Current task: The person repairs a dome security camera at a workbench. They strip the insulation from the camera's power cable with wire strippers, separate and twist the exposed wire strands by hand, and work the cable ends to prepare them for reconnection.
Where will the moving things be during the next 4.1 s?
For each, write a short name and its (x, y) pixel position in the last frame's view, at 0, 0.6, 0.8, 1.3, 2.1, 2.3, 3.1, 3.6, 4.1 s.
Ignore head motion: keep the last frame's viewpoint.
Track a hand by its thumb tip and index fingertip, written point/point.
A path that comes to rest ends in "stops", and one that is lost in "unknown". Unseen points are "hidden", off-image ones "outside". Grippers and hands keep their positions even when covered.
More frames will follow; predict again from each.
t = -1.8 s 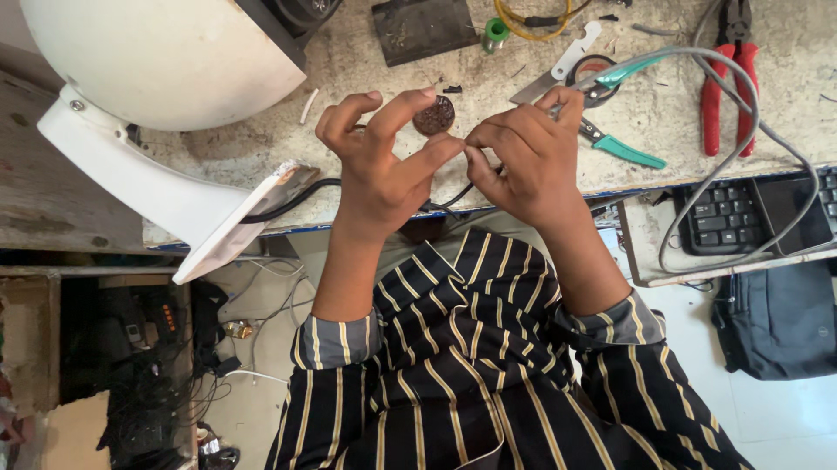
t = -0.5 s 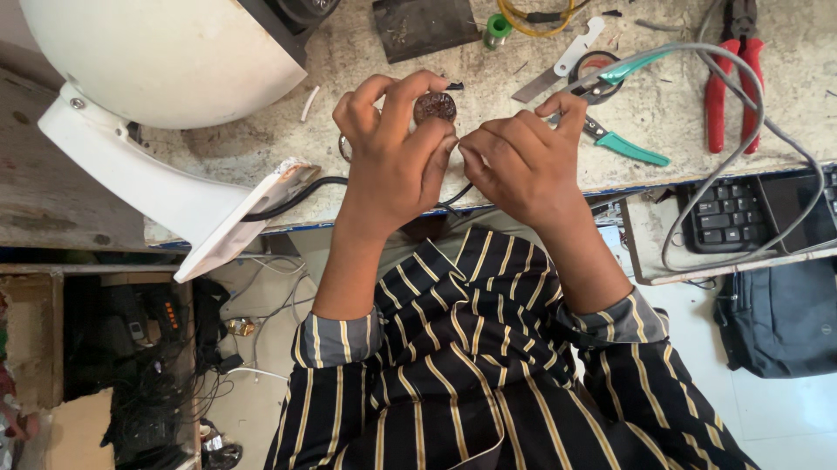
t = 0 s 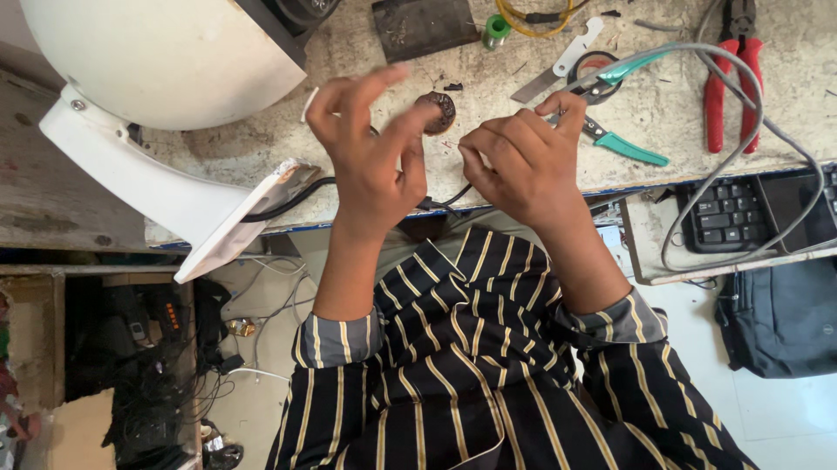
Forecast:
left hand: (413, 130)/(434, 120) (445, 138)/(453, 136) (445, 139)/(447, 134) (448, 146)/(446, 139) (449, 153)/(445, 149) (446, 154)/(437, 153) (455, 156)/(445, 150) stops
right hand: (467, 144)/(473, 142) (470, 141)/(480, 136) (469, 142)/(478, 137) (469, 151)/(475, 131) (477, 149)/(481, 146) (495, 128)/(503, 123) (467, 157)/(472, 136) (473, 148)/(475, 143) (465, 155)/(468, 116)

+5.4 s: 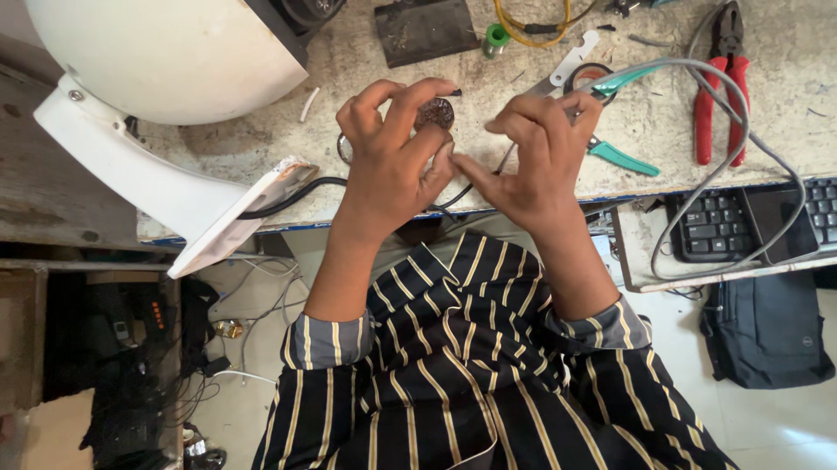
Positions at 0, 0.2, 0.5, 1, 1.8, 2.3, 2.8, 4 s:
left hand: (448, 153)/(439, 145) (446, 143)/(438, 141) (448, 149)/(440, 149) (447, 143)/(438, 135) (445, 147)/(450, 142) (452, 142)/(453, 132) (449, 143)/(453, 134) (455, 151)/(452, 139)
right hand: (460, 153)/(495, 126) (464, 150)/(467, 120) (474, 146)/(467, 136) (469, 148)/(469, 144) (470, 146)/(469, 144) (471, 143)/(477, 149) (480, 148)/(494, 122) (473, 149)/(477, 150)

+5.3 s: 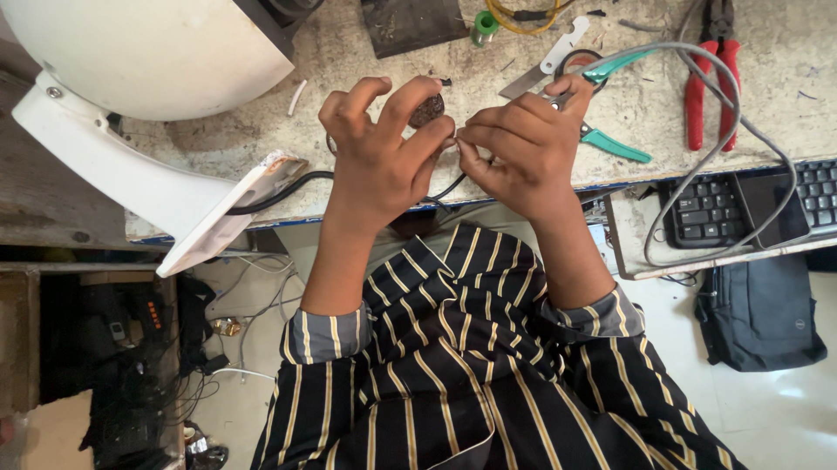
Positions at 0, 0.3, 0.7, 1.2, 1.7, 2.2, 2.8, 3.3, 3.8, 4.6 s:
left hand: (437, 140)/(445, 125) (444, 138)/(434, 133) (452, 134)/(426, 136) (435, 136)/(458, 128) (438, 140)/(440, 133) (445, 129)/(428, 131) (454, 141)/(434, 138) (455, 143)/(437, 143) (462, 175)/(462, 149) (458, 191)/(445, 173)
right hand: (463, 139)/(467, 137) (462, 138)/(464, 138) (465, 135)/(468, 139) (467, 137)/(470, 134) (466, 139)/(470, 138) (481, 128)/(485, 126) (469, 143)/(472, 138) (464, 143)/(469, 135) (544, 138)/(546, 136) (539, 137)/(536, 144)

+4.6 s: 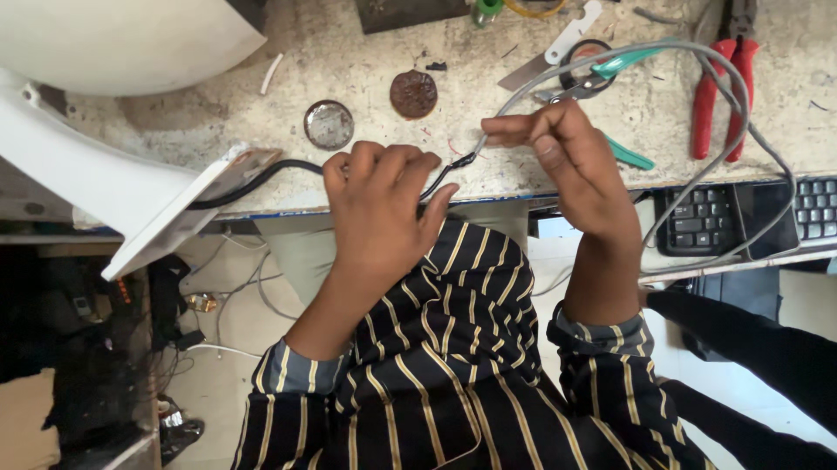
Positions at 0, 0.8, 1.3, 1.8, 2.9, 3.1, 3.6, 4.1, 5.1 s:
long grey cable: (739, 78) (739, 78) (739, 78) (753, 63) (759, 50) (757, 47) (790, 66) (756, 49) (733, 52)
left hand: (448, 188)/(435, 169) (448, 171)/(438, 160) (450, 173)/(442, 162) (447, 172)/(440, 158) (449, 169)/(444, 147) (451, 171)/(445, 147) (445, 164)/(438, 145) (442, 159)/(440, 144) (431, 156)/(430, 149)
right hand: (539, 136)/(535, 142) (552, 143)/(545, 130) (575, 132)/(569, 115) (490, 151)/(500, 128) (484, 136)/(480, 119) (486, 134)/(491, 119) (475, 136)/(490, 133) (472, 138)/(473, 128) (453, 145)/(452, 125)

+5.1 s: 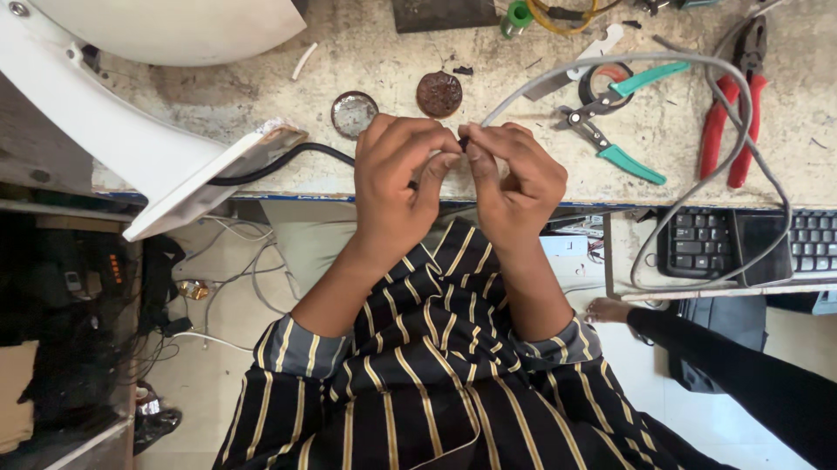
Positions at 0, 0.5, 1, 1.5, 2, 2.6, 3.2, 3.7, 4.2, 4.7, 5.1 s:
black camera power cable: (333, 153) (332, 154) (329, 153) (330, 155) (337, 160) (341, 162) (343, 163) (344, 163) (345, 164) (347, 165) (339, 163)
long grey cable: (743, 84) (738, 90) (698, 90) (713, 97) (731, 115) (747, 125) (733, 114) stops
left hand: (451, 155)/(451, 148) (439, 153)/(435, 145) (426, 156)/(425, 149) (445, 179)/(436, 157) (453, 191)/(453, 170) (457, 200)/(456, 188) (462, 201)/(459, 191) (464, 192)/(460, 186) (463, 195)/(459, 184) (459, 194)/(462, 162) (440, 174)/(474, 152)
right hand: (471, 147)/(473, 128) (451, 156)/(459, 143) (460, 157)/(454, 132) (475, 160)/(482, 142) (497, 177)/(505, 168) (501, 192)/(495, 180) (503, 190)/(489, 178) (495, 192)/(490, 179) (488, 192)/(483, 178) stops

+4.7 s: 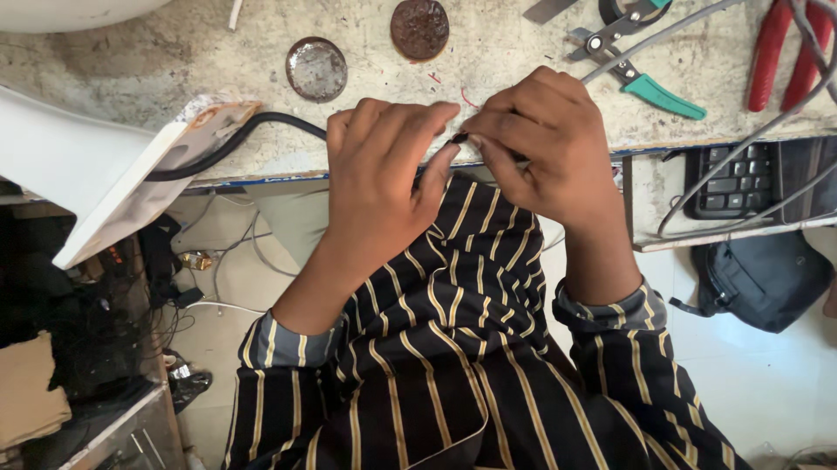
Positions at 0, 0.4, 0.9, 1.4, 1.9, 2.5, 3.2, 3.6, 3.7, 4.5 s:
long grey cable: (817, 10) (817, 11) (818, 11) (817, 11) (814, 10) (802, 21) stops
left hand: (450, 149)/(451, 111) (426, 127)/(464, 97) (420, 141)/(469, 111) (433, 137)/(467, 101) (443, 143)/(452, 74) (445, 143)/(454, 75) (443, 136)/(467, 92) (428, 139)/(466, 91) (434, 133)/(459, 93) (447, 137)/(443, 117)

